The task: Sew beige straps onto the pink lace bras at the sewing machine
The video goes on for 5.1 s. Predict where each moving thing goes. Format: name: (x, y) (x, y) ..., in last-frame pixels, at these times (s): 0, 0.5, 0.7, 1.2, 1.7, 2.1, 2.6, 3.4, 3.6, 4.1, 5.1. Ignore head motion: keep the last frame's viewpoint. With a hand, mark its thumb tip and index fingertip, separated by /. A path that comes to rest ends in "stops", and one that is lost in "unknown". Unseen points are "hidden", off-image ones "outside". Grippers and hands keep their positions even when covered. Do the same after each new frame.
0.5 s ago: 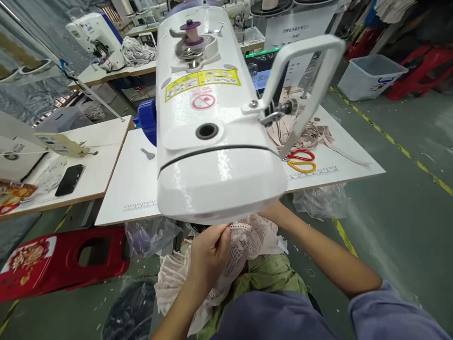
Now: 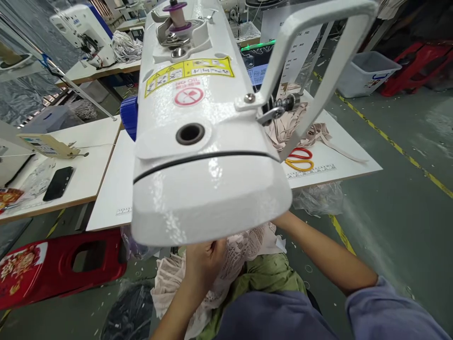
pink lace bra with beige strap: (237, 253) (235, 248) (236, 248) (238, 246) (240, 244) (267, 275) (271, 263) (250, 263) (250, 261) (253, 258) (261, 260)
left hand: (220, 229)/(230, 229) (216, 231)/(221, 224) (214, 229)/(216, 225) (218, 225)/(213, 229) (221, 224)/(214, 225) (252, 256)/(252, 260) (229, 256)/(225, 248) (244, 267)/(246, 253) (244, 269)/(248, 269) (244, 268)/(243, 272) (234, 277)/(233, 287)

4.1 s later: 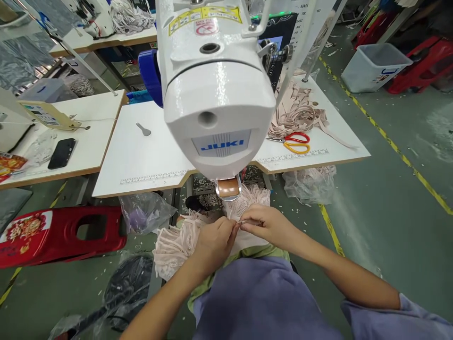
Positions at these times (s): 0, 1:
left hand: (237, 225)/(235, 231) (228, 232)/(227, 239)
right hand: (240, 225)/(240, 228) (234, 244)/(234, 250)

